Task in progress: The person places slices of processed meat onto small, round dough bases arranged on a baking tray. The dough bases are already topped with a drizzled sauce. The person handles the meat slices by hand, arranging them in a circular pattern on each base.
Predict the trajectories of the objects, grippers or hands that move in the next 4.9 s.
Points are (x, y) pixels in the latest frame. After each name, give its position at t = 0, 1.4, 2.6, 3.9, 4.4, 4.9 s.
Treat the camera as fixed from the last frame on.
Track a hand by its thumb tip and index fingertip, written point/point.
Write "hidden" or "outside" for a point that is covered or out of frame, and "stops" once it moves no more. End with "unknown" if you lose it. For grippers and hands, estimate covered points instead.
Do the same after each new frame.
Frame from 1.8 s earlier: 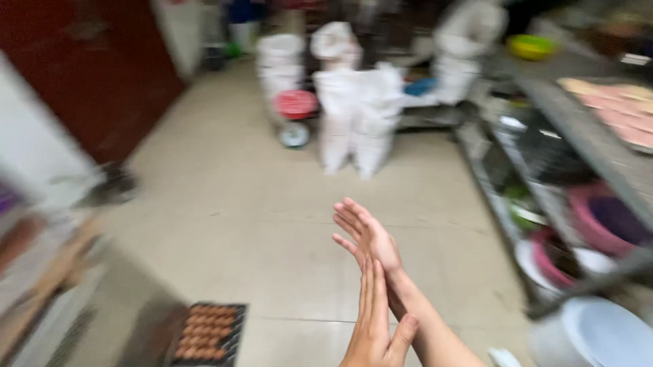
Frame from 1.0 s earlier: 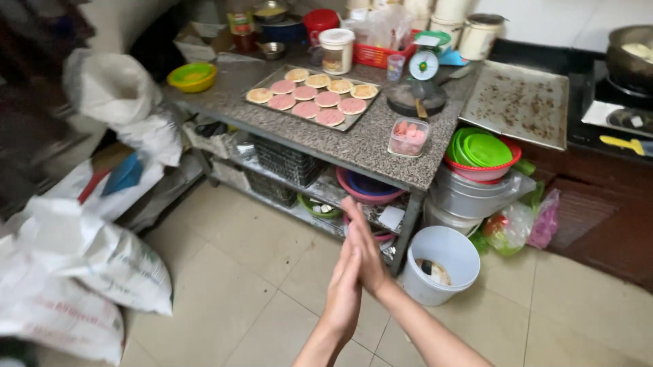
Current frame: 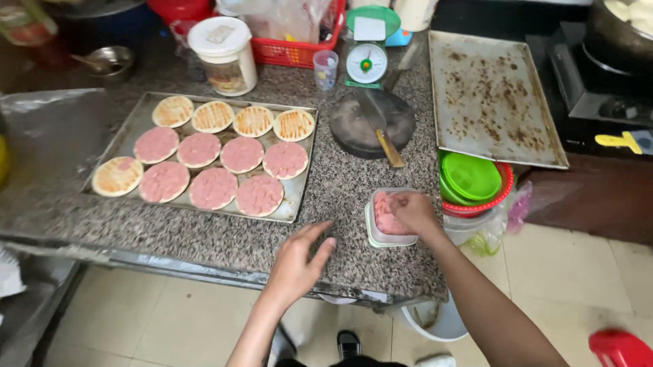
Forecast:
handful of pink meat slices: (392, 208) (255, 181) (166, 179) (137, 182) (143, 186) (150, 187)
left hand: (333, 239)/(332, 222) (245, 172)/(249, 168) (116, 173)/(118, 176) (122, 171)/(127, 167) (108, 169)/(109, 171) (125, 185)/(122, 188)
right hand: (390, 201)/(389, 201) (257, 175)/(255, 175) (162, 178)/(165, 173) (146, 185)/(149, 184) (141, 182)/(143, 181) (146, 183)/(153, 182)

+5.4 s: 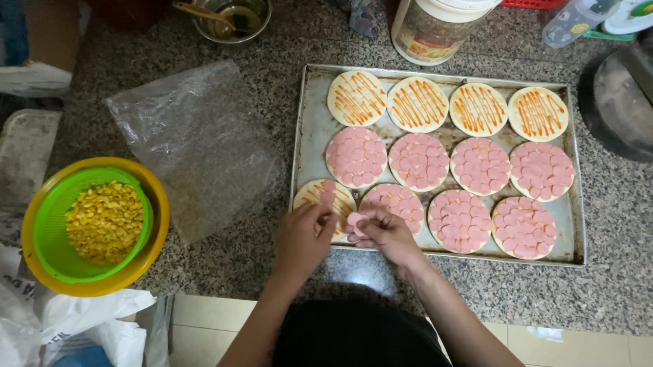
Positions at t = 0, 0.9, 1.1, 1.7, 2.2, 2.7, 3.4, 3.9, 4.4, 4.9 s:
handful of pink meat slices: (357, 222) (371, 222) (366, 227) (354, 225) (352, 222) (357, 216) (367, 209) (361, 205) (355, 205) (360, 206)
left hand: (338, 217)/(331, 216) (327, 234)/(320, 238) (325, 231)/(319, 239) (349, 227)/(347, 222) (343, 227)/(342, 223) (299, 187)/(297, 200) (315, 184)/(309, 188) (319, 184)/(310, 189) (319, 193)/(318, 197) (309, 192)/(302, 193)
right hand: (356, 224)/(354, 219) (365, 219)/(362, 217) (366, 215)/(361, 218) (354, 218)/(347, 211) (354, 225)/(343, 207) (358, 220)/(348, 203) (363, 209)/(360, 205) (365, 198)/(357, 198) (354, 200)/(348, 199) (358, 201)/(356, 199)

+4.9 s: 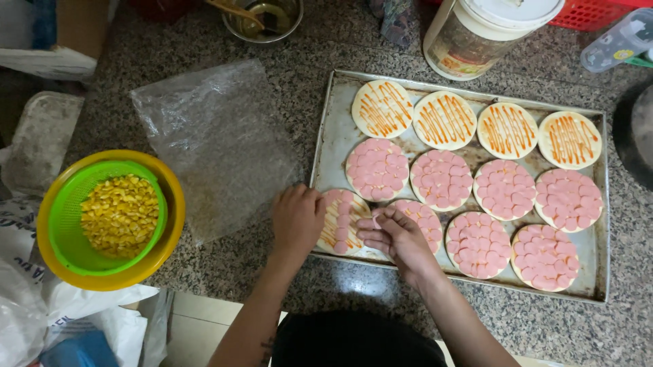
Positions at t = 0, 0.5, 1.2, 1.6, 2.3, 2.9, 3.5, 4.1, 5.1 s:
handful of pink meat slices: (377, 221) (376, 221) (365, 220) (350, 233) hidden hidden hidden hidden hidden
left hand: (324, 202)/(317, 202) (322, 200)/(314, 202) (321, 202)/(315, 205) (348, 224)/(346, 226) (312, 207)/(308, 212) (315, 206)/(306, 214) (311, 221)/(314, 219) (573, 258)/(578, 252) outside
right hand: (375, 216)/(372, 214) (375, 217)/(371, 214) (363, 217)/(360, 217) (346, 229)/(341, 227) (362, 222)/(354, 221) (363, 222)/(355, 222) (378, 228)/(368, 224) (642, 289)/(621, 277) outside

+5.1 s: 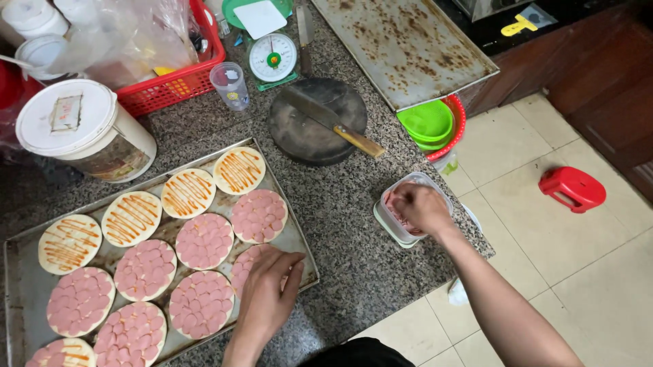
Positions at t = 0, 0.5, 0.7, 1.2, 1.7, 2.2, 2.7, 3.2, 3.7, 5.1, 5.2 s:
handful of pink meat slices: (400, 207) (413, 197) (408, 198) (357, 223) (210, 306) outside outside outside outside outside outside
left hand: (301, 265)/(305, 259) (309, 266)/(312, 258) (314, 264)/(316, 257) (309, 267)/(312, 251) (192, 319)/(197, 304) outside/(73, 361) outside outside outside outside outside
right hand: (394, 199)/(391, 204) (418, 193)/(410, 184) (414, 183)/(401, 186) (361, 207)/(348, 207) (216, 292)/(214, 293) (104, 339)/(103, 346) (89, 351)/(91, 357) (81, 362)/(87, 366) (94, 360)/(101, 364) outside outside

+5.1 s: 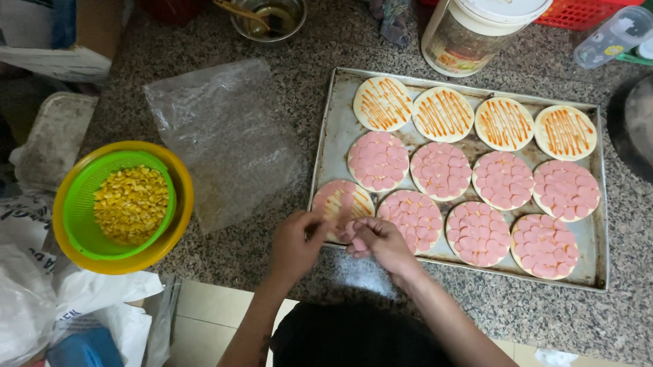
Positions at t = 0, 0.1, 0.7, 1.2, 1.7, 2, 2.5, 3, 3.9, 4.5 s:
handful of pink meat slices: (357, 239) (358, 236) (363, 235) (358, 237) (366, 237) (367, 235) (364, 234) (360, 237) (362, 231) (376, 226)
left hand: (327, 219)/(326, 223) (306, 216)/(306, 219) (317, 220)/(314, 227) (327, 220)/(324, 229) (313, 221)/(310, 226) (330, 225)/(327, 232) (329, 225)/(320, 236) (351, 226)/(350, 227) (350, 216)/(345, 215) (341, 199)/(338, 197)
right hand: (352, 227)/(347, 229) (357, 223)/(351, 227) (361, 228)/(356, 224) (354, 231)/(351, 226) (364, 222)/(359, 222) (366, 226)/(359, 218) (362, 230)/(358, 218) (364, 235)/(353, 215) (359, 221)/(352, 212) (372, 221)/(369, 209)

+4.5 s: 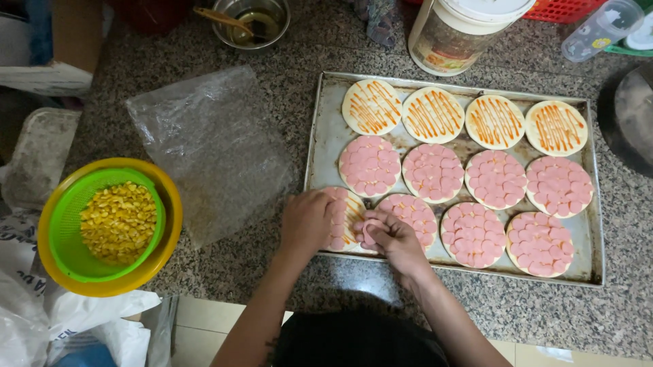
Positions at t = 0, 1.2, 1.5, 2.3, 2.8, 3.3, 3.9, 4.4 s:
handful of pink meat slices: (371, 231) (362, 238) (362, 241) (366, 234) (365, 234) (363, 245) (368, 237) (369, 238)
left hand: (335, 206)/(332, 204) (352, 225)/(362, 215) (351, 230)/(352, 224) (333, 218)/(330, 217) (329, 211)/(319, 219) (351, 232)/(354, 226) (333, 220)/(334, 222) (328, 228)/(321, 234)
right hand: (367, 226)/(364, 213) (364, 225)/(357, 223) (357, 229)/(352, 220) (368, 220)/(362, 222) (371, 217)/(364, 224) (357, 222)/(353, 234) (365, 219)/(361, 225) (369, 219)/(365, 228)

